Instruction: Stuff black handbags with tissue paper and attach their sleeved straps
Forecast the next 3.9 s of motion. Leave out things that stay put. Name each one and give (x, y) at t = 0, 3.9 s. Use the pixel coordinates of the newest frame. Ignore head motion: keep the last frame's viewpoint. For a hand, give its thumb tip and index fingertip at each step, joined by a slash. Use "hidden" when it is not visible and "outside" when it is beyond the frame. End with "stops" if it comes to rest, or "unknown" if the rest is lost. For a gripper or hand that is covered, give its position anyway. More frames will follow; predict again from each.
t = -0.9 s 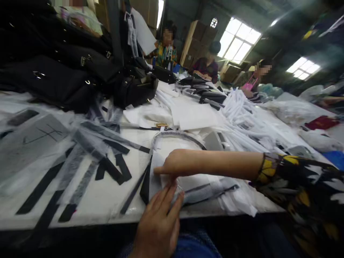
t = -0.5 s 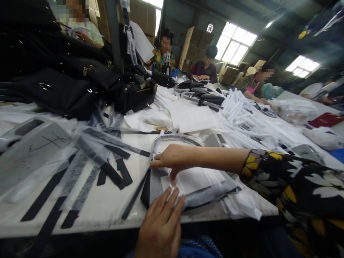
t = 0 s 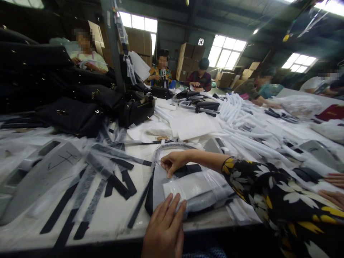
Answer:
right hand: (169, 181)/(166, 171) (279, 124)/(256, 131)

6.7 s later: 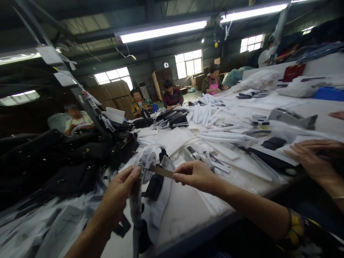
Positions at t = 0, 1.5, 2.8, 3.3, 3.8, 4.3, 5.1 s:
black handbag wrapped in tissue: (153, 201) (149, 200) (160, 198) (157, 201) (159, 199) (159, 197) (156, 198)
small paper band strip: (162, 171) (144, 163) (149, 170) (141, 170) (143, 170) (144, 170) (148, 169)
piece of clear tape: hidden hidden hidden hidden (205, 164) (215, 176) (159, 173)
left hand: (144, 166)/(146, 166) (145, 170)/(144, 163) (150, 182)/(147, 164) (144, 171)/(140, 164) (144, 171)/(140, 164) (145, 169)/(140, 164) (149, 173)/(146, 164)
right hand: (174, 177)/(175, 181) (148, 169)/(143, 168) (151, 172)/(155, 179) (190, 156)/(191, 156) (209, 165)/(207, 167) (215, 173)/(215, 177) (164, 179)/(165, 180)

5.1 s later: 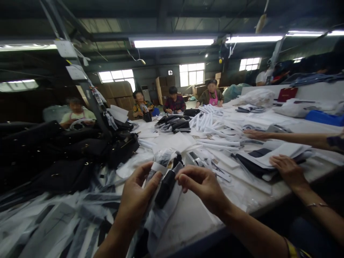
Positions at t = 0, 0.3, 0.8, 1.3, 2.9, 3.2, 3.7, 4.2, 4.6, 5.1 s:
black handbag wrapped in tissue: (163, 199) (163, 199) (165, 201) (160, 205) stops
small paper band strip: (159, 168) (157, 169) (161, 172) (156, 170) (171, 174) (171, 172) stops
piece of clear tape: (173, 172) (160, 170) hidden hidden hidden hidden hidden hidden hidden hidden
hang tag with string: hidden hidden hidden hidden (154, 167) (151, 168) (135, 156) (148, 132) (211, 221) (178, 229)
left hand: (161, 172)/(156, 163) (161, 174)/(156, 165) (162, 176)/(159, 167) (157, 174)/(154, 168) (157, 172)/(155, 170) (150, 160)/(150, 160) (134, 132)/(133, 132) (148, 114)/(152, 112) (157, 177)/(158, 175) (158, 213)/(161, 206)
right hand: (179, 178)/(177, 180) (161, 172)/(170, 181) (168, 178)/(166, 171) (163, 173)/(162, 169) (178, 175)/(178, 163) (187, 163)/(186, 155) (162, 145)/(160, 143) (145, 142)/(146, 125) (186, 187)/(185, 195) (161, 205)/(161, 213)

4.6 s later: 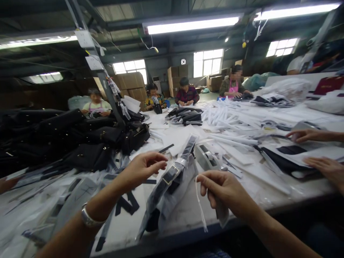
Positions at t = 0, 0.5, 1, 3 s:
black handbag wrapped in tissue: (168, 192) (170, 189) (171, 182) (169, 183)
hang tag with string: (220, 209) (185, 212) hidden hidden
left hand: (168, 163)/(169, 162) (167, 196)/(170, 191) (146, 189)/(149, 191) (147, 191)/(141, 177)
right hand: (197, 175)/(195, 183) (170, 189)/(170, 196) (172, 211)/(169, 198) (157, 189)/(152, 163)

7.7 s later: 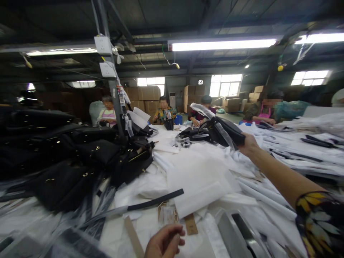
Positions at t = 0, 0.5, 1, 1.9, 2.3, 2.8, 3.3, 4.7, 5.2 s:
black handbag with gold clasp: hidden (227, 145) (208, 163) outside outside outside outside outside outside
white tissue paper sheet: (200, 178) (200, 178) (200, 178) (200, 178) (200, 178) (200, 178) (200, 178) (194, 180) (188, 169)

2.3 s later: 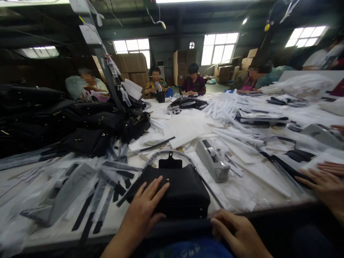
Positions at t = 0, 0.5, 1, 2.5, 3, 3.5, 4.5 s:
white tissue paper sheet: (188, 129) (188, 129) (188, 129) (182, 131) (177, 122) (157, 98) (161, 189)
left hand: (159, 207)/(168, 183) (164, 209)/(171, 184) (164, 216)/(177, 201) unknown
right hand: (208, 219)/(207, 222) (193, 199)/(179, 180) (190, 205)/(178, 194) (180, 126)/(180, 123) (180, 110)/(180, 107) (172, 119)/(169, 118) (177, 208)/(175, 208)

